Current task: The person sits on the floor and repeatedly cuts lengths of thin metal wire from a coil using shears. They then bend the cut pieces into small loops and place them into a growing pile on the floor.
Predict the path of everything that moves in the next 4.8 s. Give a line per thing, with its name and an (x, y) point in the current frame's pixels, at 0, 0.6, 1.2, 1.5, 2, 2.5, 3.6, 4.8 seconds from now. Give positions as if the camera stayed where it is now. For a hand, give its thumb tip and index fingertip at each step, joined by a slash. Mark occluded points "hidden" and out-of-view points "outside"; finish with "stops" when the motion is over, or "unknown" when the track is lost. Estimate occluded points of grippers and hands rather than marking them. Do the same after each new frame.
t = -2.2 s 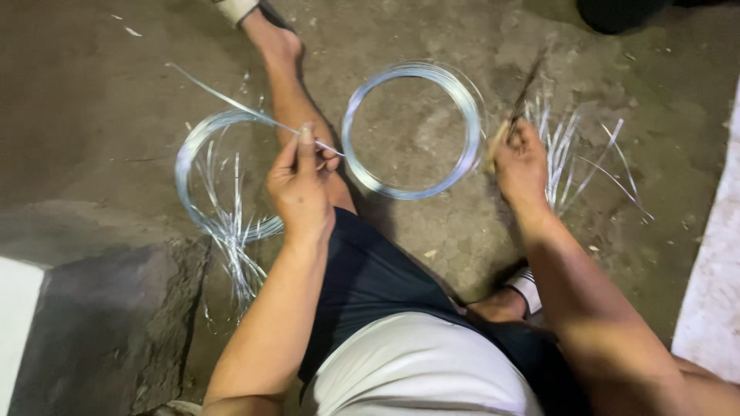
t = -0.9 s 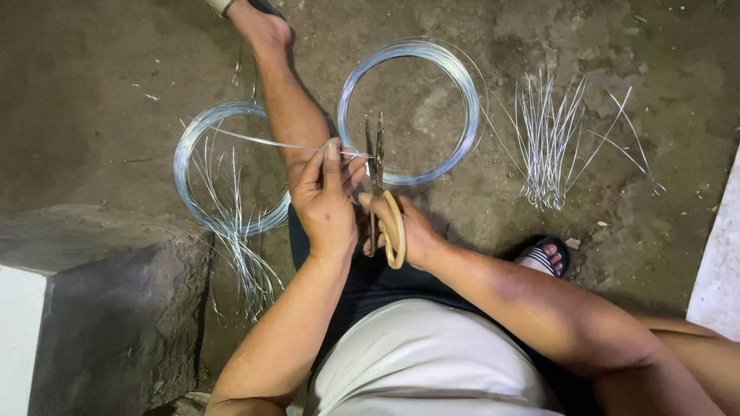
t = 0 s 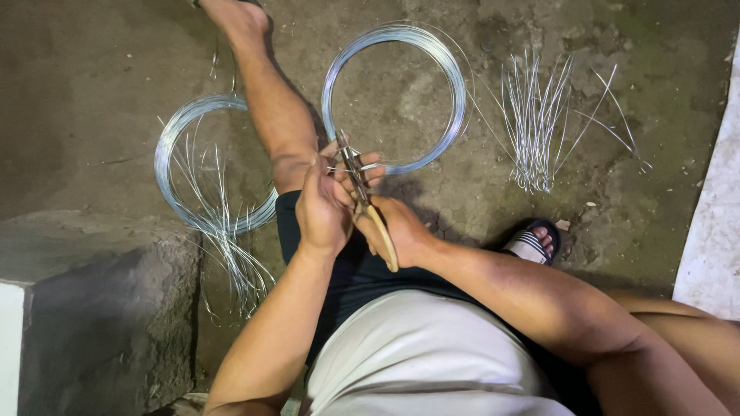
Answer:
metal shears with tan handle: (364, 203) (369, 206) (388, 215) (446, 222) (444, 237) stops
thin looped wire piece: (338, 171) (331, 181) (324, 176) (308, 151) (348, 166) (211, 217) hidden hidden
thin looped wire piece: (622, 134) (622, 134) (622, 134) (622, 134) (622, 134) (622, 134) (622, 134) outside
left hand: (316, 160)/(347, 141) (333, 179)/(349, 146) (338, 164)/(352, 140) (320, 145)/(337, 122) (352, 162)/(375, 141) (201, 224)/(218, 213) (544, 186)/(557, 180) (734, 103)/outside
right hand: (359, 218)/(361, 227) (363, 218)/(360, 225) (382, 233)/(383, 231) (441, 233)/(452, 233) (404, 196)/(400, 174) (432, 167)/(425, 163) (536, 322)/(527, 309) (581, 269)/(578, 258)

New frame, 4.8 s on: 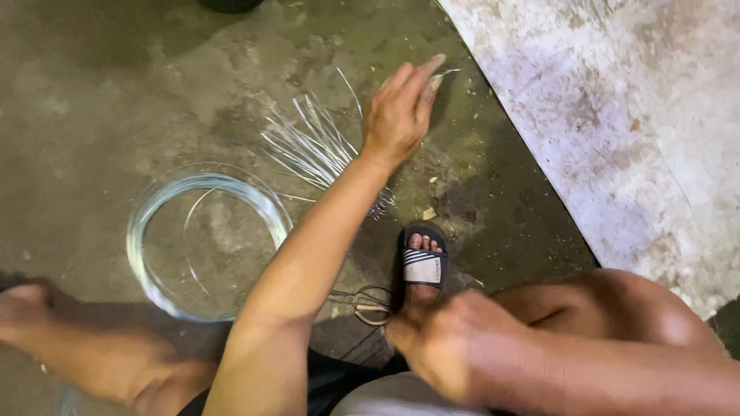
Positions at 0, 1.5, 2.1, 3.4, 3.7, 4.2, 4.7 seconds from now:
thin looped wire piece: (437, 76) (269, 348) (269, 367) outside (287, 406) (286, 392) (274, 383)
left hand: (426, 93)/(434, 65) outside/(229, 409) outside outside outside outside outside
right hand: (427, 356)/(419, 344) (280, 334)/(276, 331) (288, 337)/(284, 342) outside (287, 407)/(283, 407) (298, 384)/(289, 379) (299, 396)/(290, 387)

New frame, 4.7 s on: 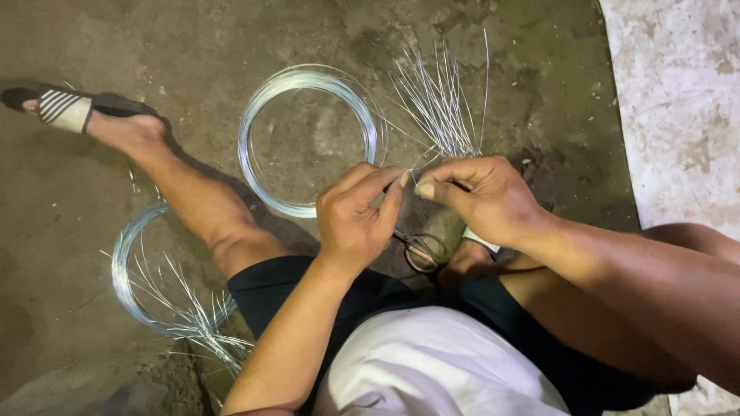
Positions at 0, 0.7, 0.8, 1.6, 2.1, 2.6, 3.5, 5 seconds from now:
thin looped wire piece: (410, 173) (412, 178) (413, 176) (429, 211) (411, 194) (422, 205) (425, 211) (433, 225)
left hand: (401, 182)/(403, 169) (405, 191)/(406, 177) (404, 186)/(404, 172) (418, 219)/(425, 209) (401, 207)/(406, 192) (409, 214)/(415, 202) (415, 219)/(420, 208) (421, 235)/(430, 222)
right hand: (426, 189)/(416, 186) (429, 190)/(417, 191) (428, 188)/(416, 187) (438, 205)/(436, 208) (425, 204)/(423, 188) (430, 217)/(426, 214) (441, 211)/(436, 211) (437, 234)/(441, 244)

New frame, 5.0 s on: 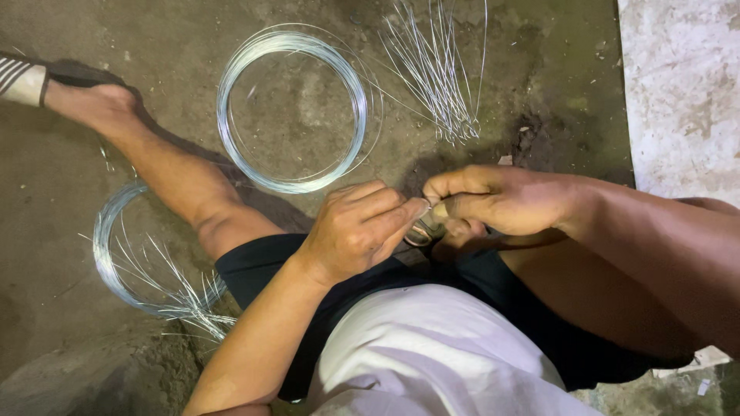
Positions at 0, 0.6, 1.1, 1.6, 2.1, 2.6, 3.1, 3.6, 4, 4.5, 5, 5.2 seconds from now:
metal shears with tan handle: (415, 231) (415, 231) (415, 231) (415, 231) (415, 231) (415, 231) (403, 213) (405, 194) (315, 169) (308, 179) (312, 209) (322, 196)
thin looped wire piece: (428, 205) (416, 183) (417, 191) (357, 159) (333, 136) (280, 202) (267, 244) (256, 241) (258, 243) (259, 241) (269, 271) (270, 252)
left hand: (414, 215)/(424, 202) (405, 197)/(412, 183) (410, 197)/(414, 187) (393, 177)/(401, 155) (277, 100)/(290, 91) (251, 141)/(265, 134) (257, 197)/(264, 176) (260, 207)/(255, 176) (266, 217)/(265, 178) (273, 223)/(275, 189) (277, 227)/(280, 178) (277, 215)/(278, 174)
right hand: (432, 213)/(437, 223) (440, 209)/(438, 183) (432, 197)/(429, 189) (432, 194)/(438, 186) (448, 202)/(449, 192) (450, 228)/(448, 184) (422, 233)/(430, 215) (412, 205)/(414, 196) (332, 191)/(327, 186) (322, 200)/(329, 190) (339, 221)/(328, 221) (338, 215)/(349, 212)

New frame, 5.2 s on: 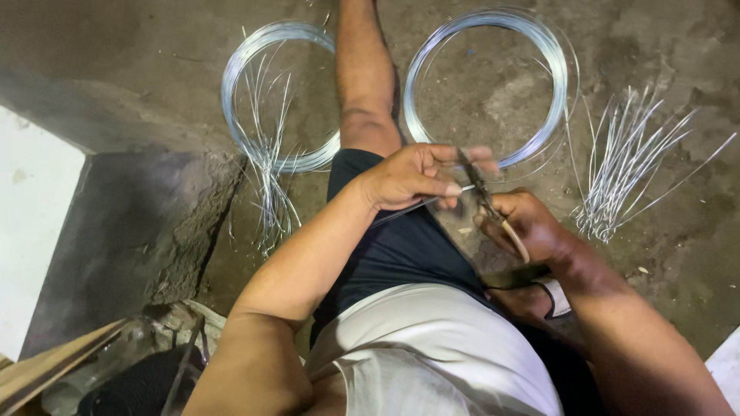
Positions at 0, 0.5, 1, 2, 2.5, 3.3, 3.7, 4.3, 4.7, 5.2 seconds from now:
metal shears with tan handle: (488, 203) (483, 261) (521, 273) stops
thin looped wire piece: (410, 208) (437, 199) hidden hidden hidden hidden hidden hidden hidden hidden
thin looped wire piece: hidden hidden hidden (572, 231) (656, 196) (717, 191) (717, 196) (689, 195) (666, 188) (675, 180)
left hand: (451, 188)/(479, 156) (438, 200)/(458, 181) (419, 230)/(438, 215) (332, 157)/(321, 127) (529, 179)/(541, 156) (687, 179)/(703, 178) (675, 201)/(701, 195) (654, 201)/(685, 199) (645, 205)/(669, 214) (673, 196)/(681, 181)
right hand: (478, 225)/(489, 232) (489, 245)/(494, 239) (447, 197)/(442, 197) (577, 234)/(577, 239) (663, 210)/(668, 214) (738, 252)/outside (715, 262)/(731, 213) (709, 249)/(716, 209) (721, 210)/outside (720, 181)/(700, 188)

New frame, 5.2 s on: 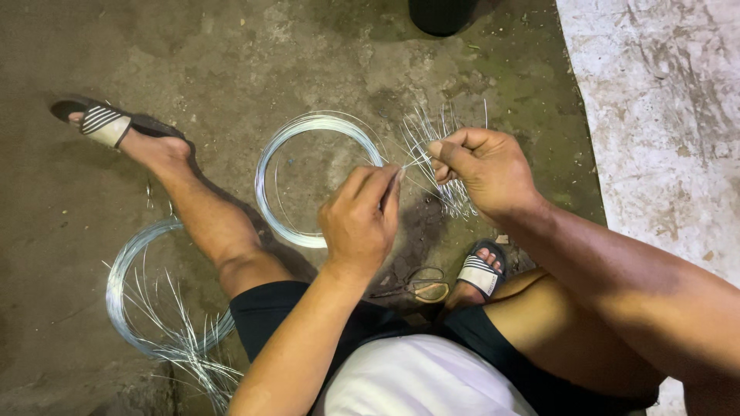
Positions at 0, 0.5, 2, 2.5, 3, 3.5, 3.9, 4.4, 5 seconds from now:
thin looped wire piece: (407, 165) (409, 175) (420, 202) (403, 180) (416, 199) (400, 186) (409, 196) (399, 180) (403, 193)
left hand: (401, 177)/(396, 168) (400, 191)/(399, 175) (408, 208)/(411, 197) (394, 181)/(392, 172) (404, 208)/(407, 197) (397, 186)/(395, 177) (402, 201)/(403, 191) (395, 190)/(394, 176) (398, 203)/(399, 194)
right hand: (436, 147)/(433, 157) (447, 148)/(434, 158) (421, 187)/(413, 187) (416, 195)/(411, 185) (421, 186)/(414, 185) (416, 195)/(409, 186) (415, 185)/(407, 187) (412, 185)/(409, 179) (412, 196)/(404, 201)

